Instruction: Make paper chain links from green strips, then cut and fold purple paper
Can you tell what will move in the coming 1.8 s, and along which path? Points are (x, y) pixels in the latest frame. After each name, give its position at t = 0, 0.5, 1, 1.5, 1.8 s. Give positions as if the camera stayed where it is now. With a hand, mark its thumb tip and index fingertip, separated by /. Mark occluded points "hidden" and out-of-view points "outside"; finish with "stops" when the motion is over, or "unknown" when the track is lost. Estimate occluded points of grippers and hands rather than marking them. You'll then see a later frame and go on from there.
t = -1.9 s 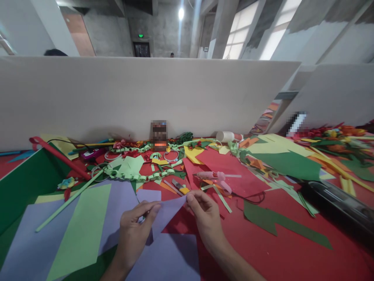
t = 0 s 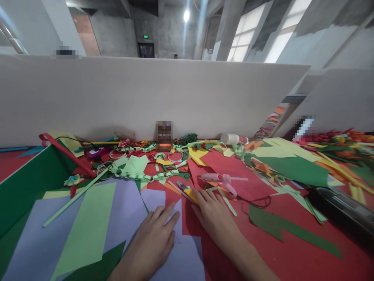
yellow utility knife: (191, 194) (200, 188) (192, 209) (185, 216) (186, 217)
left hand: (170, 229)/(181, 214) (175, 223)/(180, 207) (174, 222)/(180, 208) (172, 220)/(180, 208) (172, 219)/(180, 208)
right hand: (198, 201)/(190, 192) (207, 194)/(199, 180) (194, 223)/(187, 195) (194, 232)/(188, 205) (195, 234)/(189, 205)

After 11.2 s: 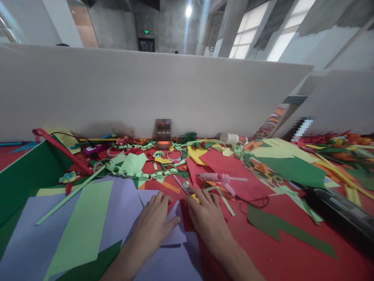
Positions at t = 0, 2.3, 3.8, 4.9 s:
small folded purple paper: (174, 226) hidden (163, 190) (161, 194)
right hand: (193, 202)/(185, 198) (180, 197)/(177, 198) (166, 208)/(169, 218) (191, 199)/(187, 196)

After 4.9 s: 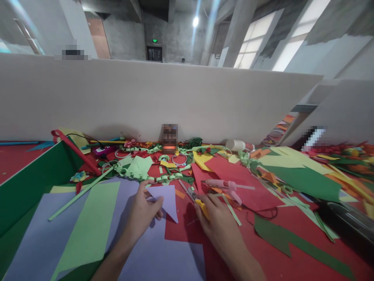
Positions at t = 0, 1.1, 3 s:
small folded purple paper: (167, 199) (167, 207) (165, 202)
yellow utility knife: (202, 206) (188, 205) hidden
left hand: (164, 196)/(156, 184) (165, 216)/(169, 197) (164, 206)/(170, 197)
right hand: (196, 206)/(192, 202) (190, 209)/(182, 188) unknown

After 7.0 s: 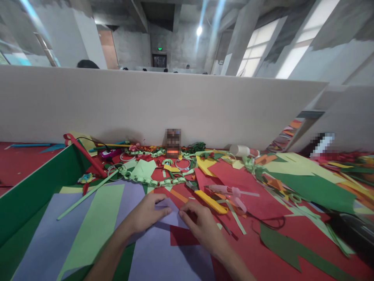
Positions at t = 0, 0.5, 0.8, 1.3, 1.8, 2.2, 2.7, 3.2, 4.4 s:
small folded purple paper: (169, 212) (172, 219) (174, 227) (174, 211) (180, 208) (173, 209) (177, 217) (176, 220) (174, 228)
left hand: (170, 207)/(166, 212) (171, 211)/(164, 216) (174, 213)/(161, 221) (174, 208)/(168, 213) (169, 196)/(170, 198) (175, 208)/(174, 197) (173, 203)/(170, 206) (179, 217)/(175, 211) (178, 252)/(175, 229)
right hand: (179, 209)/(179, 218) (191, 202)/(183, 202) (177, 215)/(174, 217) (180, 207)/(186, 218) (186, 205)/(191, 218) (183, 215)/(192, 222) (189, 204)/(192, 214) (195, 219)/(184, 198) (182, 228)/(175, 218)

